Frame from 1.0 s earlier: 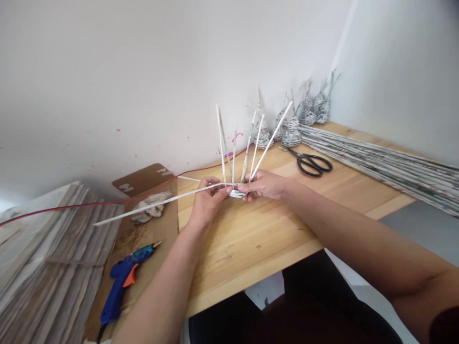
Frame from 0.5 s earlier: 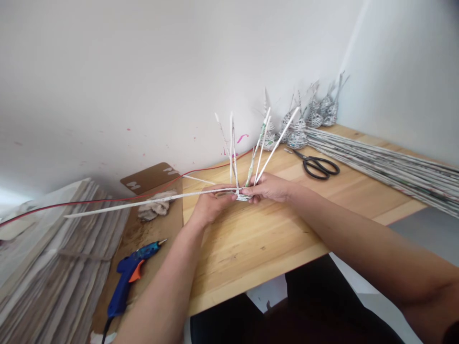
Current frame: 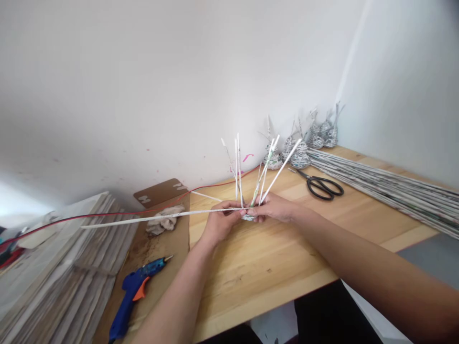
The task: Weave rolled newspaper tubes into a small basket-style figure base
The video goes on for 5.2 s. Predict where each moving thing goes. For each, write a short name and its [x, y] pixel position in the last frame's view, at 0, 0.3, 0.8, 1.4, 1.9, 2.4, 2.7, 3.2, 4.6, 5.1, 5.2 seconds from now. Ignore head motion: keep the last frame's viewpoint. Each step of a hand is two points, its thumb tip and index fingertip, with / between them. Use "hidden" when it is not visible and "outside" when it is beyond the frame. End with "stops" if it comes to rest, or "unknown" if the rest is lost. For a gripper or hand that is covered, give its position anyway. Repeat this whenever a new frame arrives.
left hand: [248, 212]/[245, 209] [249, 210]/[243, 212] [242, 203]/[247, 200] [243, 206]/[241, 188] [244, 205]/[224, 180] [244, 208]/[246, 205] [244, 208]/[244, 208] [243, 206]/[240, 209] [243, 213]/[243, 216] [246, 218]/[247, 219] [245, 217]/[246, 220]
right hand: [246, 214]/[247, 215] [245, 215]/[245, 217] [244, 210]/[249, 213] [246, 206]/[246, 207] [245, 208]/[247, 210] [244, 211]/[249, 213] [246, 213]/[247, 211] [248, 218]/[248, 211] [249, 221]/[249, 213] stops

